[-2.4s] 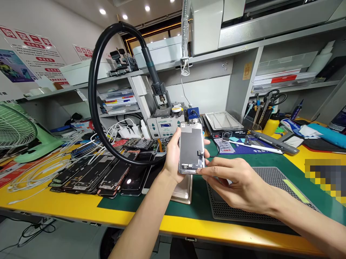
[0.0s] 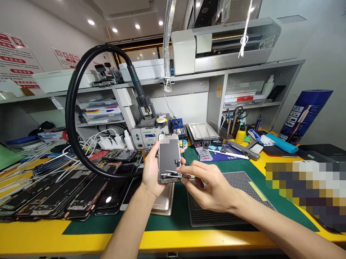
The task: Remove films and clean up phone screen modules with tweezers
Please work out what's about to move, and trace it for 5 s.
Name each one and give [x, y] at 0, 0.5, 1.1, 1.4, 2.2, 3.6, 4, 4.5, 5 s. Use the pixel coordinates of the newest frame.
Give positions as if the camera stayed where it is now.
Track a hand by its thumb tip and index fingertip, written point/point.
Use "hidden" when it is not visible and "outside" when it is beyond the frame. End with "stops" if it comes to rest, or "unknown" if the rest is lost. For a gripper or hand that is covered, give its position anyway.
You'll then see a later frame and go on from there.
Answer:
metal tweezers: [185, 176] [184, 175] [183, 174] [184, 173] [189, 183] stops
left hand: [161, 142]/[180, 146] [159, 142]/[178, 145] [159, 142]/[179, 145] [159, 142]/[178, 145] [156, 141]/[180, 149] [158, 143]/[179, 150] [154, 141]/[179, 150] [156, 142]/[179, 150] [157, 142]/[180, 151]
right hand: [187, 181]/[177, 173] [183, 180]/[176, 172] [184, 179]/[177, 173] [185, 178]/[178, 172] [184, 184]/[176, 182] [185, 184]/[176, 183] [184, 183]/[175, 179] [185, 184]/[176, 182] [186, 185]/[176, 183]

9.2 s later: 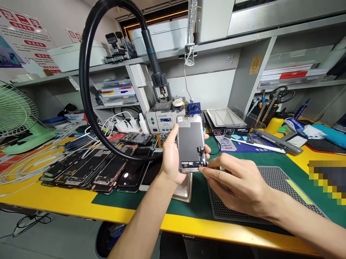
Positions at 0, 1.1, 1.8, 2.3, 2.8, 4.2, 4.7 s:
phone screen module with gray backing: [192, 143] [190, 144] [192, 144] [192, 143] [193, 143] [193, 144] [213, 169]
metal tweezers: [219, 171] [218, 169] [219, 173] [219, 174] [219, 175] [242, 123] [247, 121]
left hand: [178, 125]/[208, 136] [177, 126]/[207, 133] [179, 125]/[208, 137] [180, 124]/[209, 138] [181, 125]/[209, 138] [206, 140]/[206, 132] [208, 134]/[247, 162]
right hand: [210, 174]/[202, 172] [211, 173]/[202, 171] [209, 174]/[200, 170] [212, 176]/[200, 173] [212, 176]/[200, 174] [230, 132]/[229, 141] [237, 137]/[231, 142]

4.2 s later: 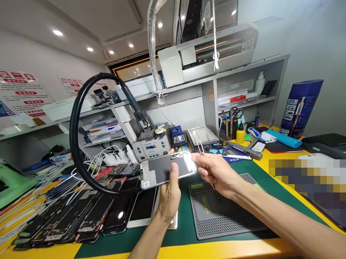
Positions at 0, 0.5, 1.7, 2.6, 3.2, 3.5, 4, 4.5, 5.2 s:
phone screen module with gray backing: [168, 169] [183, 189] [175, 180] [164, 176] [164, 176] [164, 176] [164, 176] [167, 177] [167, 176]
metal tweezers: [200, 146] [203, 143] [202, 155] [190, 189] [189, 190] [190, 191] [188, 189] [186, 193] [186, 195]
left hand: [177, 164]/[180, 156] [177, 159]/[207, 177] [165, 162]/[191, 169] [153, 163]/[169, 158] [153, 163]/[169, 159] [154, 163]/[169, 159] [153, 164]/[167, 161] [156, 164]/[172, 162] [155, 163]/[172, 162]
right hand: [191, 155]/[195, 161] [198, 157]/[197, 161] [196, 146]/[195, 156] [189, 194]/[185, 194] [190, 195]/[188, 198] [190, 197]/[188, 200] [189, 194]/[185, 194] [185, 198]/[182, 199] [184, 202]/[182, 204]

